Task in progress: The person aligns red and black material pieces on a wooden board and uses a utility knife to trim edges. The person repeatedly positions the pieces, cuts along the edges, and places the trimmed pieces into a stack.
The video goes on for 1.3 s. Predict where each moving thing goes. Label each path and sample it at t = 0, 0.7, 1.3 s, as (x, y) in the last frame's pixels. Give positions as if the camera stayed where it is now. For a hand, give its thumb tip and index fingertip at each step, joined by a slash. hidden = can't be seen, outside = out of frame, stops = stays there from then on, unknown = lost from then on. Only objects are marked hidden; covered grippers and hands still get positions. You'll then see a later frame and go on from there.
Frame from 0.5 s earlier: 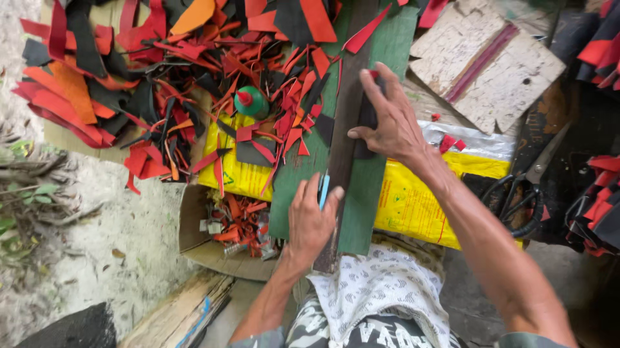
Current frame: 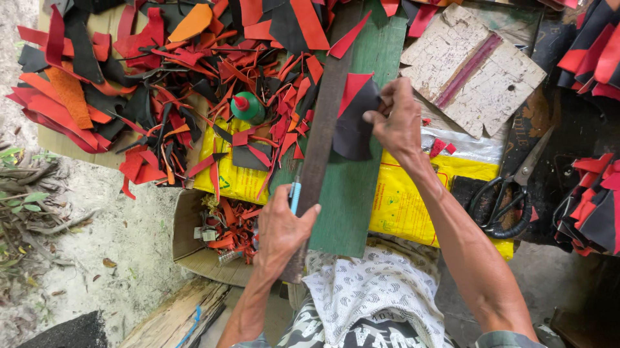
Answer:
light blue utility knife: (294, 199) (345, 158) (325, 161)
red and black leather piece: (356, 114) (400, 126) outside
long dark metal ruler: (319, 143) (317, 130) (317, 130)
left hand: (317, 206)/(293, 189) (370, 151)/(357, 129) (346, 153)/(335, 134)
right hand: (367, 116)/(387, 95) (418, 139)/(443, 100) outside

